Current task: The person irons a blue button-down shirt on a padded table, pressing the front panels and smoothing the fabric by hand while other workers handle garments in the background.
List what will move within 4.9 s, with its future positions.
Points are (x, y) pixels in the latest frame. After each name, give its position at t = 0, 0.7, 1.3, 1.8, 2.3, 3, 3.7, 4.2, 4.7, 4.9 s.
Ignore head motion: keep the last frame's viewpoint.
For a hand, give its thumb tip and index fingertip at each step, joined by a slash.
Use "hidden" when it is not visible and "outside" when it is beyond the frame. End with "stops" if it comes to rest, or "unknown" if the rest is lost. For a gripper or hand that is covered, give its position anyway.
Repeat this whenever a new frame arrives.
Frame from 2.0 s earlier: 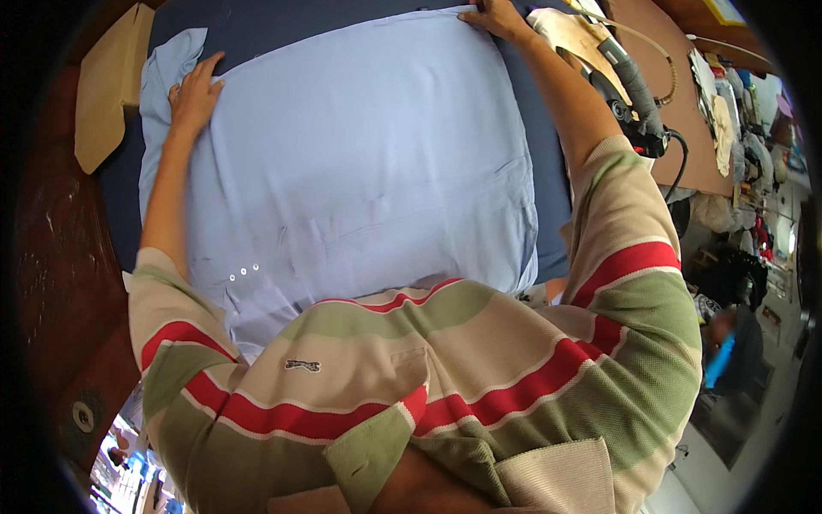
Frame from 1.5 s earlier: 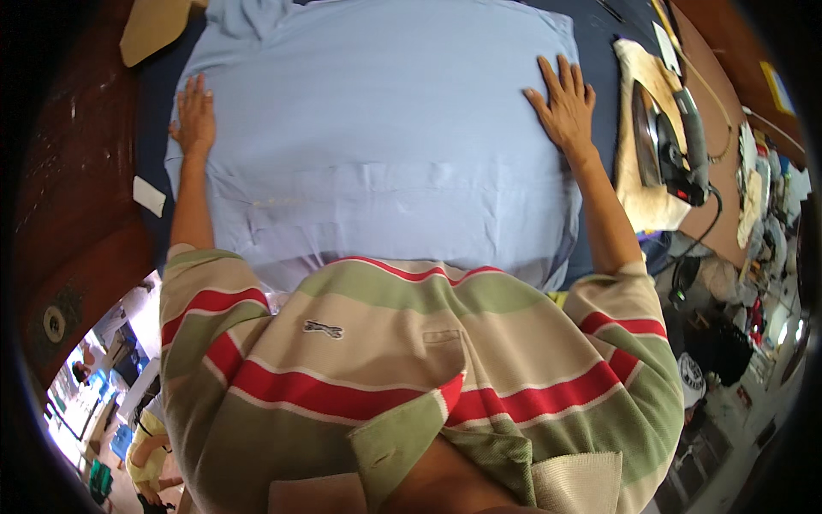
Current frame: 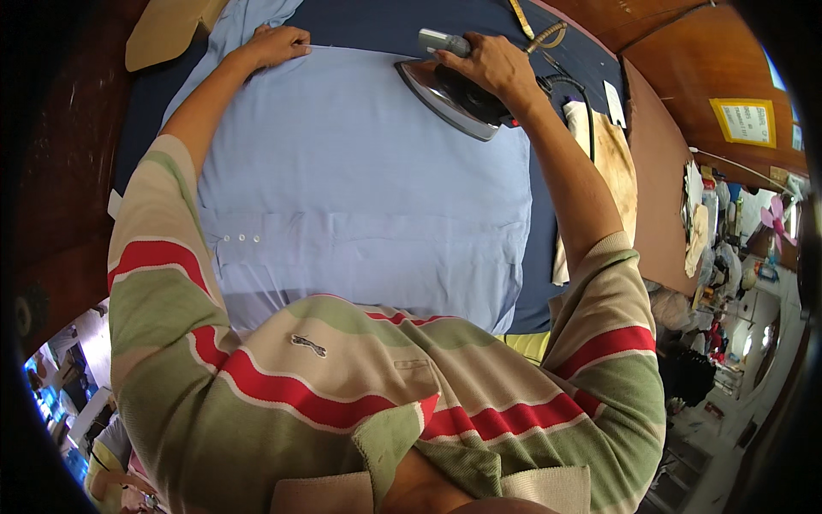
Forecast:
steam iron with gray handle: (460, 90) (382, 79) (410, 77) (376, 71) (477, 108) (531, 118) (504, 91) (353, 147) (538, 178) (519, 191)
left hand: (307, 52)/(298, 54) (300, 50)/(293, 49) (326, 46)/(320, 47) (286, 51)/(280, 46) (285, 50)/(278, 45) (283, 50)/(276, 44) (280, 51)/(274, 45) stops
right hand: (438, 55)/(467, 50) (346, 55)/(377, 41) (377, 43)/(401, 25) (344, 33)/(373, 29) (462, 66)/(486, 59) (529, 79)/(546, 77) (487, 56)/(503, 43) (308, 146)/(315, 119) (539, 144)/(557, 136) (523, 172)/(537, 153)

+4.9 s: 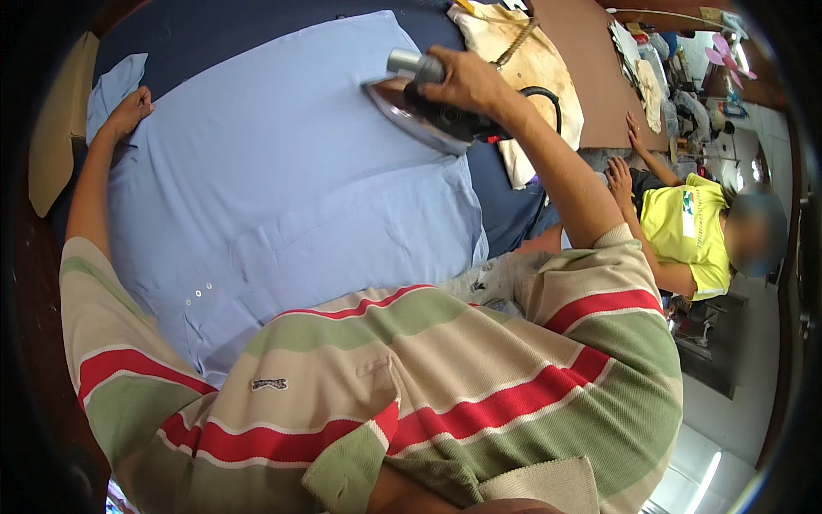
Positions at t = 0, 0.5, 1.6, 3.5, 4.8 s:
light blue button-down shirt: (304, 202) (300, 197) (285, 196) (276, 177) (249, 201)
steam iron with gray handle: (430, 109) (428, 53) (347, 78) (533, 64) (533, 64)
left hand: (151, 107)/(144, 106) (145, 108)/(137, 107) (185, 187)/(174, 165) (93, 136)/(69, 137) (158, 278)/(149, 271)
right hand: (424, 88)/(431, 64) (410, 15)/(424, 1) (322, 70)/(316, 50) (388, 8)/outside (395, 102)/(391, 80)

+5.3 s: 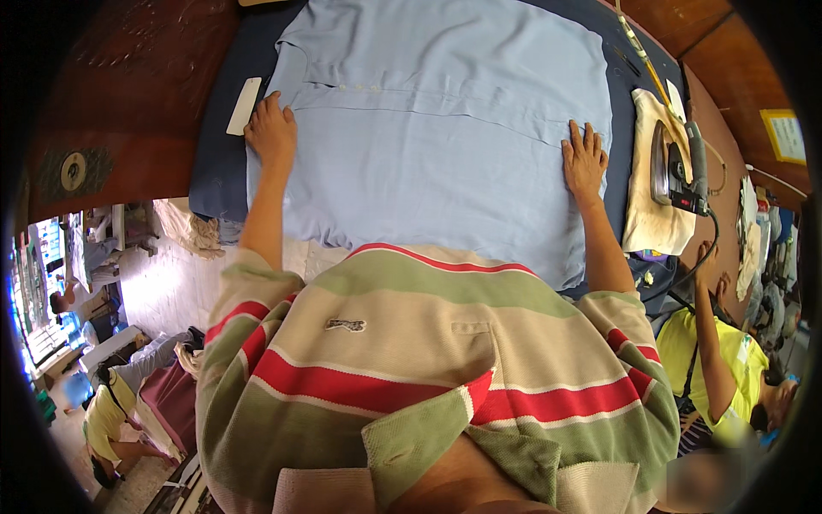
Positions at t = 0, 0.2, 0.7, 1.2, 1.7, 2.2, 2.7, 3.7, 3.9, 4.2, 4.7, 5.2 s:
light blue button-down shirt: (430, 118) (430, 118) (430, 118) (421, 129) (383, 129) (367, 135) (364, 139) (352, 127) (355, 132) (363, 134) (375, 139) (383, 140)
steam iron with gray handle: (677, 168) (677, 168) (677, 168) (674, 164) (515, 184) (274, 159) (267, 172) (286, 173) (264, 163) (255, 158) (258, 191) (299, 205)
left hand: (292, 107)/(282, 95) (331, 97)/(324, 73) (299, 112)/(283, 88) (250, 131)/(244, 135) (252, 118)/(242, 114) (257, 186)/(254, 192) (250, 188)/(249, 190) (236, 144)/(231, 147) (255, 187)/(249, 192) (254, 191)/(252, 196) (256, 204)/(258, 209) (254, 203)/(255, 208)
right hand: (564, 142)/(573, 122) (566, 138)/(582, 117) (651, 136)/(671, 126) (683, 143)/(689, 148) (516, 163)/(526, 129) (248, 148)/(273, 116) (239, 168)/(254, 135) (264, 166)/(286, 132) (239, 156)/(262, 125) (228, 156)/(251, 129) (230, 190)/(244, 157) (276, 198)/(299, 163)

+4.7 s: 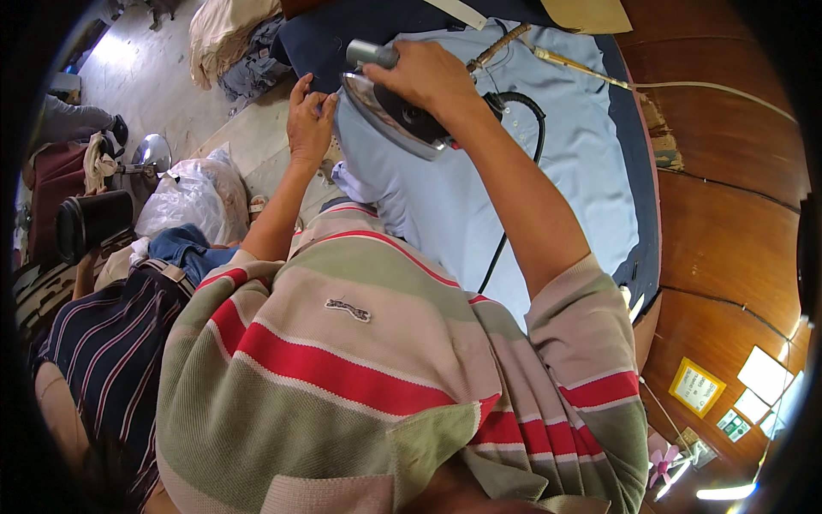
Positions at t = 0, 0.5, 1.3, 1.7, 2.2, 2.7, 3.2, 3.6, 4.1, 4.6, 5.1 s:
light blue button-down shirt: (495, 173) (491, 175) (492, 161) (490, 161) (491, 147) (490, 147) (493, 183) stops
steam iron with gray handle: (401, 109) (429, 165) (450, 95) (444, 94) (433, 74) (417, 89) (433, 193) (522, 254) (559, 345) (537, 255) (491, 147)
left hand: (336, 96)/(329, 99) (336, 93)/(328, 96) (389, 37)/(386, 34) (388, 35)/(383, 33) (337, 87)/(326, 89) (335, 96)/(323, 95) (358, 89)/(353, 60) (423, 83)/(429, 54) (417, 78)/(425, 51) (451, 82)/(471, 76) (458, 70)/(477, 59)
right hand: (366, 69)/(397, 59) (404, 132)/(438, 125) (436, 52)/(464, 58) (429, 49)/(459, 53) (412, 33)/(438, 33) (383, 56)/(407, 46) (414, 175)/(439, 163) (537, 222)/(550, 228) (579, 325)/(582, 326) (546, 240)/(557, 231) (491, 104)/(511, 106)

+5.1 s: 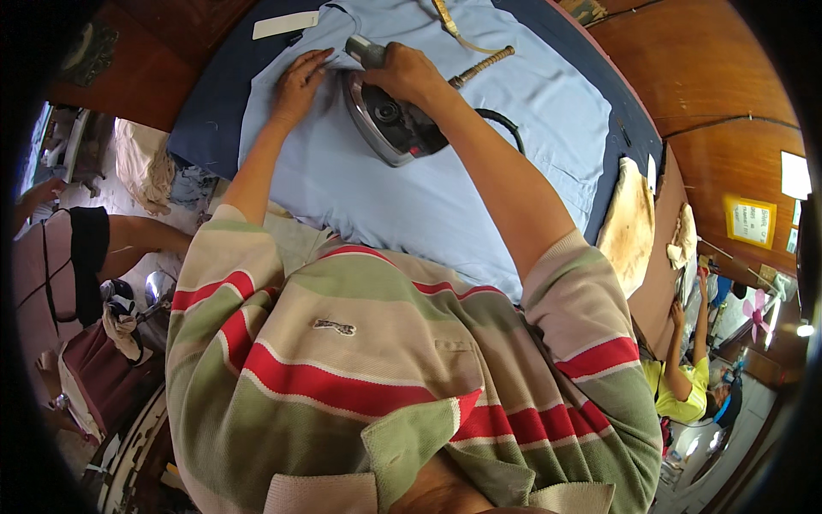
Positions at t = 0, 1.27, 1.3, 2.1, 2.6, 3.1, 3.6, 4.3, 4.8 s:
steam iron with gray handle: (389, 113) (573, 238) (571, 238) (583, 232) (529, 220) (502, 119) (486, 121) (486, 132) (527, 126)
left hand: (324, 70)/(332, 48) (500, 299)/(521, 288) (506, 303)/(526, 294) (427, 255)/(428, 243) (347, 97)/(349, 80) (370, 76)/(380, 51) (367, 77)/(378, 49) (420, 88)/(426, 81) (571, 123)/(578, 97)
right hand: (360, 79)/(386, 65) (579, 218)/(582, 198) (575, 217)/(579, 195) (587, 208)/(590, 190) (542, 210)/(549, 190) (496, 81)/(510, 93) (479, 97)/(497, 100) (483, 116)/(504, 118) (493, 84)/(506, 80)

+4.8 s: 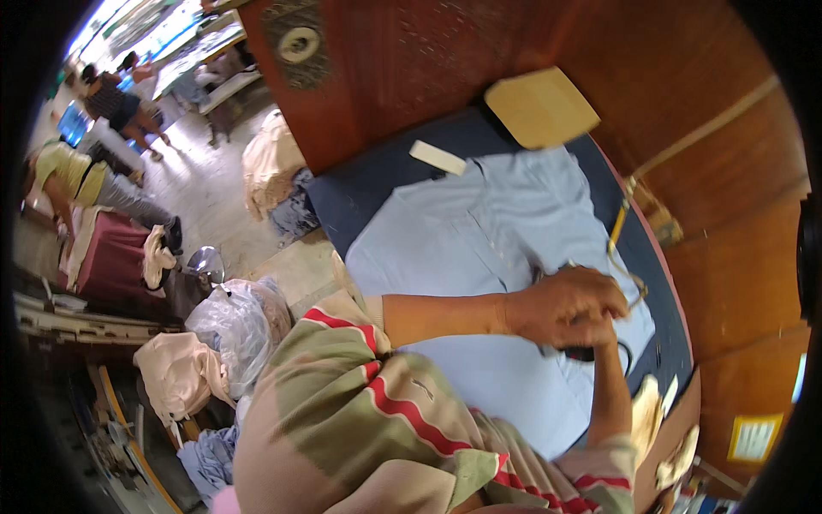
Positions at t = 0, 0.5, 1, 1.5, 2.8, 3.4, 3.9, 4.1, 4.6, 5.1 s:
light blue button-down shirt: (501, 283) (501, 283) (501, 283) (501, 283) (514, 311) stops
steam iron with gray handle: (572, 328) (611, 416) (639, 435) (639, 435) (639, 435) (639, 435) (639, 435) (639, 435) (629, 437) (607, 397)
left hand: (594, 335)/(607, 317) outside (546, 331)/(569, 314) (489, 220)/(500, 199) (512, 245)/(520, 236) (562, 325)/(563, 320) (560, 358)/(577, 348) stops
right hand: (561, 285)/(574, 284) (628, 392)/(642, 382) (643, 400)/(650, 398) (610, 376)/(618, 368) (609, 377)/(614, 379) (588, 387)/(604, 378) (587, 387)/(603, 377) (587, 389)/(603, 378) (653, 424)/(666, 433) (617, 392)/(629, 386)

